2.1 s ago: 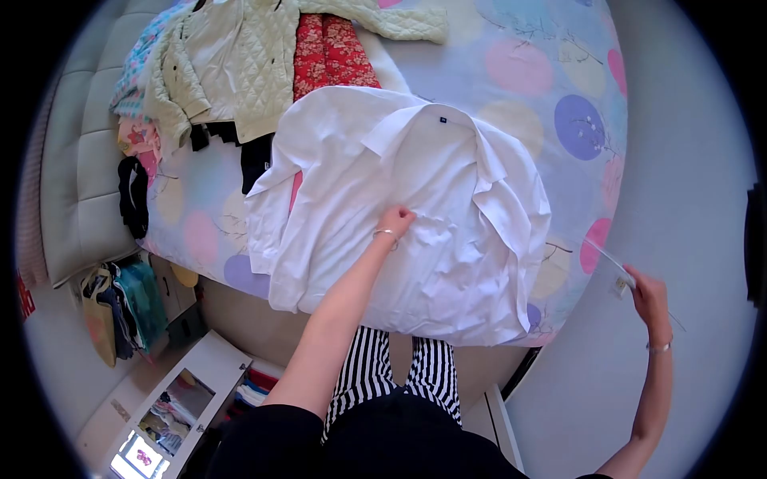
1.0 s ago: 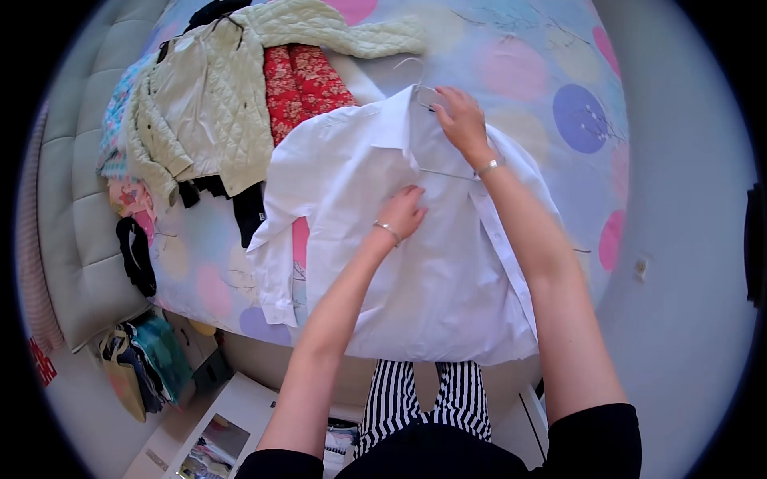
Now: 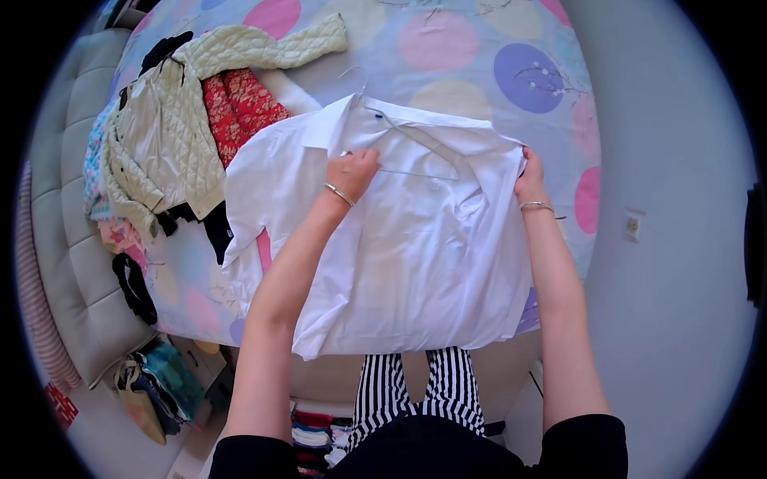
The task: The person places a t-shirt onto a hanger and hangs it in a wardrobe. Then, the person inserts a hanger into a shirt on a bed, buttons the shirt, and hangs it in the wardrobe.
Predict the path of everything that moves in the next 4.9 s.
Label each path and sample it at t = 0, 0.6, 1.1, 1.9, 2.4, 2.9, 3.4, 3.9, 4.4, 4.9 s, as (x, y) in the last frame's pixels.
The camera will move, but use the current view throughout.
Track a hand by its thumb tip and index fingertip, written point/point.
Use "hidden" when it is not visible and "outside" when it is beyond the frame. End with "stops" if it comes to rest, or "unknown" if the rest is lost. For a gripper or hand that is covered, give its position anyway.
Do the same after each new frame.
white button-up shirt: (389, 228) (376, 218) (363, 224) (366, 223) (373, 220) (371, 221) (370, 227) (363, 235) stops
white clothes hanger: (378, 129) (348, 104) stops
left hand: (380, 164)/(373, 160) (384, 147)/(383, 144) (344, 225)/(345, 216) (351, 162)/(353, 157) (356, 165)/(361, 157) (356, 165)/(356, 156) (356, 169)/(353, 168) (350, 172)/(353, 165) stops
right hand: (520, 146)/(508, 140) (393, 196)/(393, 175) (377, 209)/(376, 186) (375, 152)/(377, 158) (370, 172)/(368, 164) (363, 170)/(369, 162) (364, 170)/(363, 167) (364, 173)/(358, 173) stops

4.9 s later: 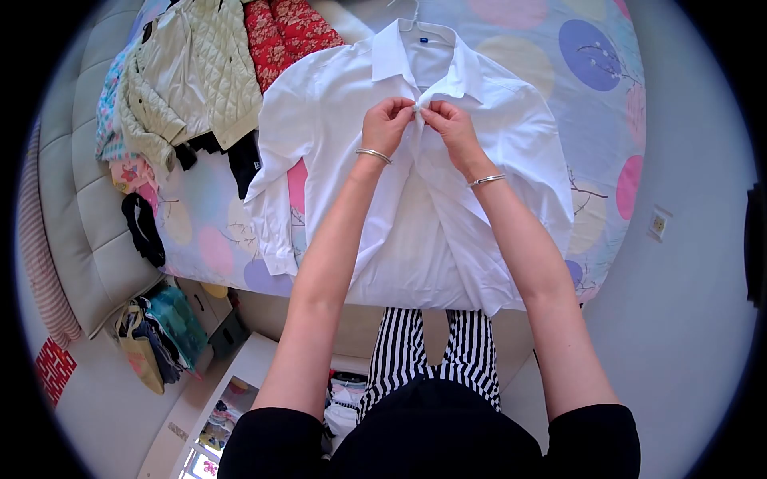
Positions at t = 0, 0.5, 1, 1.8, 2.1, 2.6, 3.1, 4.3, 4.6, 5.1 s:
white button-up shirt: (417, 170) (416, 171) (417, 170) (416, 169) (415, 172) (410, 186) (405, 197) (403, 199) (403, 190) (398, 190)
left hand: (411, 108)/(413, 104) (409, 108)/(408, 105) (414, 103)/(409, 103) (407, 175)/(403, 168) (405, 174)/(401, 171) (398, 199)/(394, 194) (407, 206)/(403, 202) (408, 203)/(407, 202) (410, 197)/(405, 199) (402, 197)/(396, 199)
right hand: (424, 110)/(418, 109) (422, 114)/(417, 113) (421, 108)/(423, 109) (432, 185)/(435, 172) (429, 164)/(436, 159) (433, 193)/(435, 191) (417, 208)/(422, 205) (416, 206)/(411, 205) (414, 207)/(416, 206) (404, 208)/(412, 214)

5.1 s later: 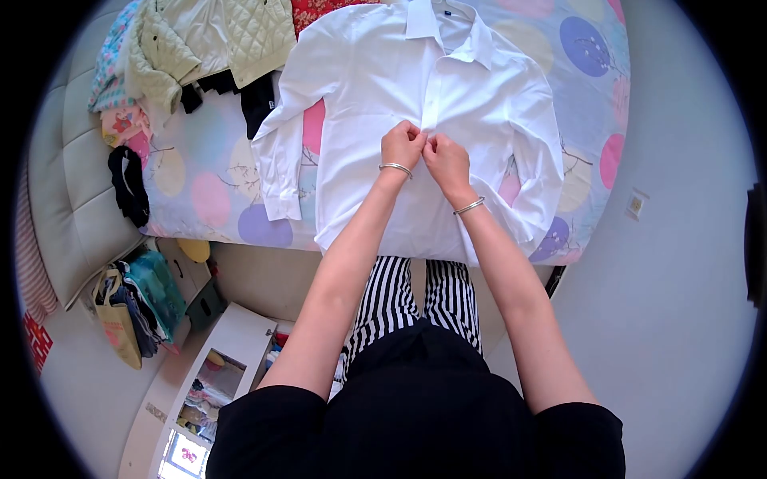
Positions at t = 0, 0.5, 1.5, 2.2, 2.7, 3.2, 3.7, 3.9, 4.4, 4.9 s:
white button-up shirt: (422, 127) (420, 131) (417, 135) (425, 140) (420, 152) (416, 159) (415, 159) (414, 159) (416, 158) (420, 166)
left hand: (424, 133)/(417, 136) (420, 138)/(414, 138) (420, 140)/(413, 132) (421, 138)/(415, 133) (365, 228)/(361, 217) (376, 260)/(379, 250) (361, 211)/(362, 206) (355, 210)/(352, 204) (381, 191)/(376, 188) (408, 213)/(404, 210)
right hand: (427, 141)/(433, 149) (429, 141)/(432, 150) (426, 143)/(429, 151) (437, 170)/(433, 159) (481, 227)/(484, 218) (461, 255)/(463, 247) (435, 222)/(446, 215) (432, 215)/(447, 210) (444, 209)/(446, 208) (422, 219)/(423, 215)

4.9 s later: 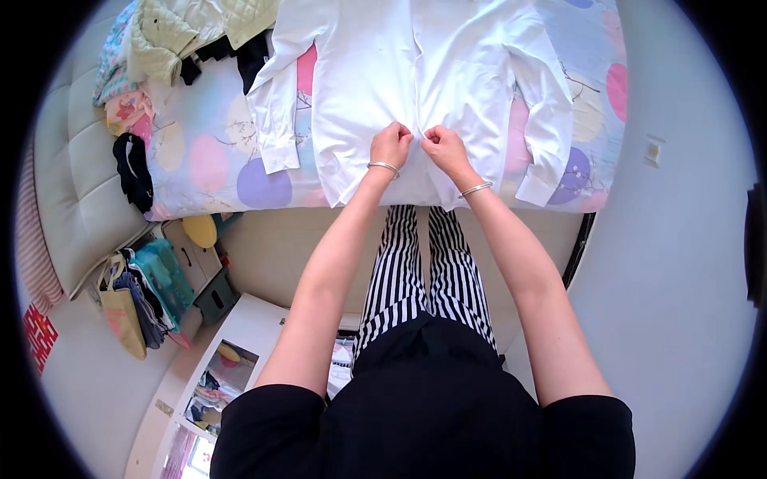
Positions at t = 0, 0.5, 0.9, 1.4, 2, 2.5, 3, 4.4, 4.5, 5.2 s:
white button-up shirt: (415, 84) (417, 81) (417, 81) (417, 80) (419, 81) (419, 81) (418, 82) (424, 44) (418, 38) (423, 22)
left hand: (408, 136)/(404, 134) (410, 138)/(408, 138) (414, 135)/(412, 136) (418, 131)/(414, 131) (418, 128)/(419, 133) (413, 131)/(409, 132) (415, 137)/(412, 132) (388, 1)/outside outside outside
right hand: (424, 138)/(426, 137) (419, 141)/(425, 142) (423, 137)/(421, 141) (420, 132)/(420, 133) (423, 135)/(426, 135) (424, 132)/(427, 134) (422, 136)/(423, 141) (466, 4)/(465, 1) outside outside

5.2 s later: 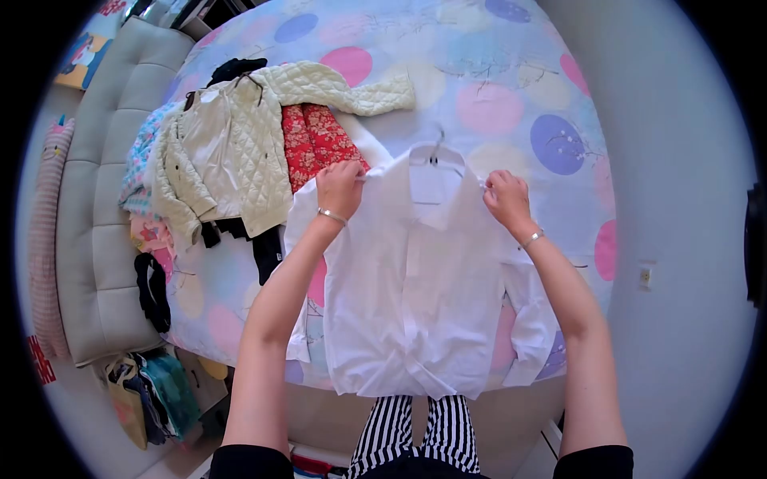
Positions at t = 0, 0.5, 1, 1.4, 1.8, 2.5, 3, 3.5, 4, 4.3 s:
white button-up shirt: (417, 269) (388, 477) hidden hidden hidden hidden hidden hidden hidden hidden
white clothes hanger: (433, 166) (442, 396) hidden hidden hidden hidden hidden hidden hidden hidden
left hand: (359, 179)/(359, 176) (260, 380)/(258, 367) unknown
right hand: (491, 190)/(490, 185) (602, 376)/(610, 368) unknown

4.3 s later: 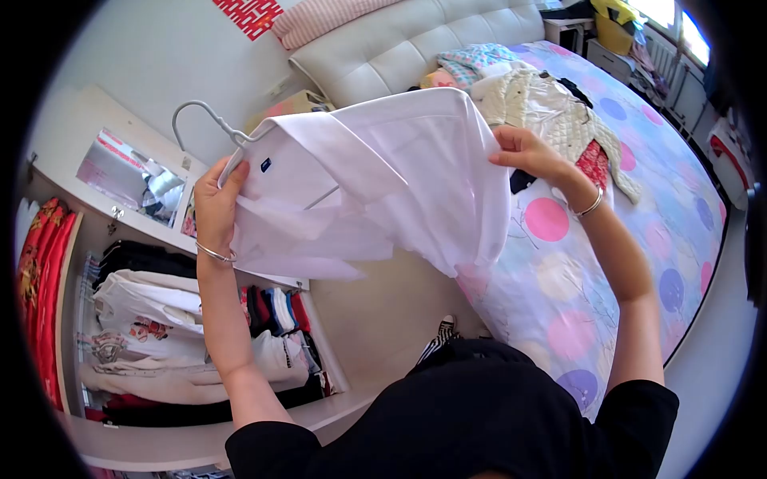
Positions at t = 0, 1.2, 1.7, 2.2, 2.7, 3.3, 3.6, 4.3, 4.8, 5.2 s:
white button-up shirt: (372, 186) (209, 264) (199, 252) (170, 286) (139, 303) (134, 309) (140, 309) (140, 306) (146, 304) (149, 303)
white clothes hanger: (259, 153) (178, 245) (161, 262) (125, 288) (97, 299) (88, 306) (95, 311) stops
left hand: (247, 164)/(251, 157) (176, 257)/(173, 249) (157, 272)/(157, 271) (139, 311)/(134, 318) (122, 317)/(120, 319) (123, 327)/(124, 327) (136, 334)/(139, 331) (142, 354)/(143, 351) stops
right hand: (492, 161)/(480, 143) (212, 209)/(202, 205) (179, 225)/(182, 224) (132, 265)/(136, 267) (105, 291)/(109, 292) (92, 298)/(94, 298) (103, 305)/(104, 305) (163, 329)/(161, 330) (168, 330)/(164, 329) (164, 353)/(159, 353)

